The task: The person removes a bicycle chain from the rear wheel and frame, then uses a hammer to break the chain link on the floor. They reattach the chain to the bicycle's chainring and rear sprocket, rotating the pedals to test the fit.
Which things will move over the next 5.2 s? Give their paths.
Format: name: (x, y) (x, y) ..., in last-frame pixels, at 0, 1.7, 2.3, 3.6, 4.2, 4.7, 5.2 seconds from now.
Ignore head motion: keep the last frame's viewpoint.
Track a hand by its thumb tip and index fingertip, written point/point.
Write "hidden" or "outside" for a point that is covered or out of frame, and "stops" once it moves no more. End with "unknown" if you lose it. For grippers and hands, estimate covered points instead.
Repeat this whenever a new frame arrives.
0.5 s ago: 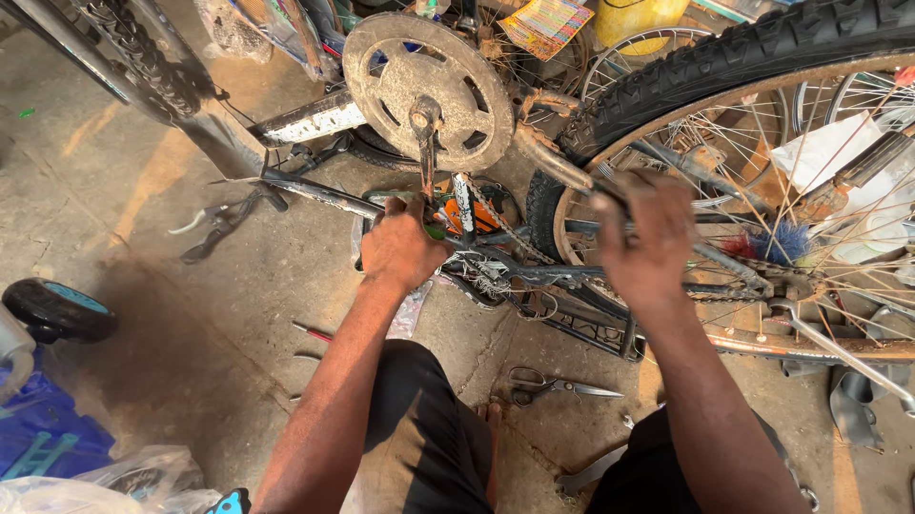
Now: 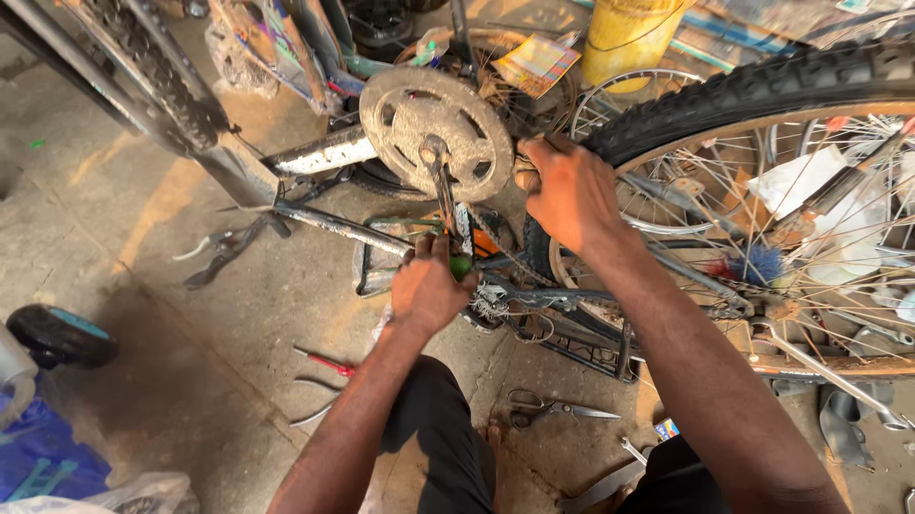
rusty bicycle chain: (550, 154) (479, 100) (452, 117) (460, 173) (507, 302) (697, 306) (592, 343)
black bicycle with green pedal: (508, 207) (508, 207) (508, 207) (508, 207) (508, 207) (508, 207) (544, 239)
left hand: (475, 275)/(441, 236) (373, 29)/(371, 50) (401, 24)/(400, 31) (350, 165)/(373, 202) (447, 298)/(432, 303) (492, 376)/(488, 349) (493, 248)/(475, 243)
right hand: (537, 183)/(529, 142) (551, 165)/(556, 149) (527, 191)/(531, 173) (525, 196)/(526, 175) (580, 320)/(585, 304) (595, 342)/(598, 326) (809, 414)/(818, 383)

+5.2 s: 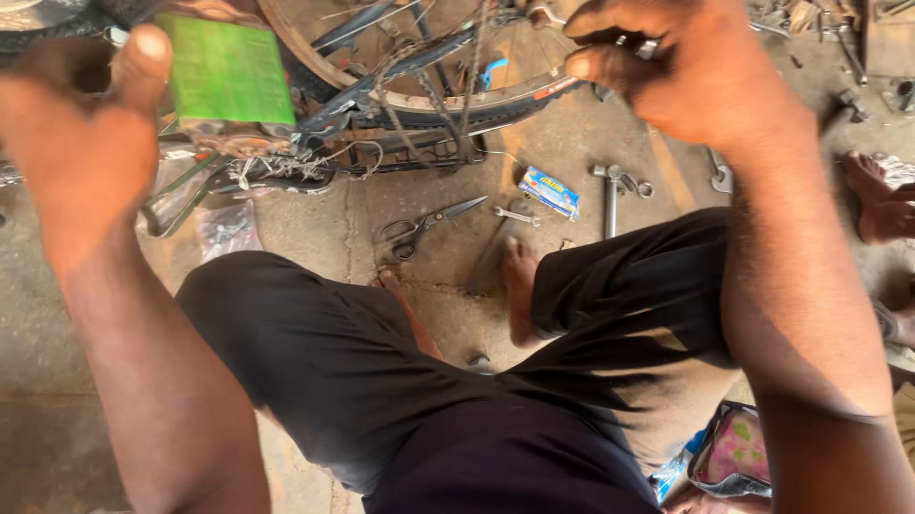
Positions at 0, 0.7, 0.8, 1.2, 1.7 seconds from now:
black bicycle with green pedal: (307, 50) (243, 38) (248, 34) (301, 70) (338, 131)
left hand: (150, 61)/(135, 71) (220, 120)/(146, 101) (210, 116)/(139, 100) (208, 59)/(223, 86) (256, 103)/(270, 96)
right hand: (569, 68)/(565, 29) (572, 218)/(600, 207) (562, 197)/(590, 185) (534, 46)/(565, 22) (539, 39)/(571, 10)

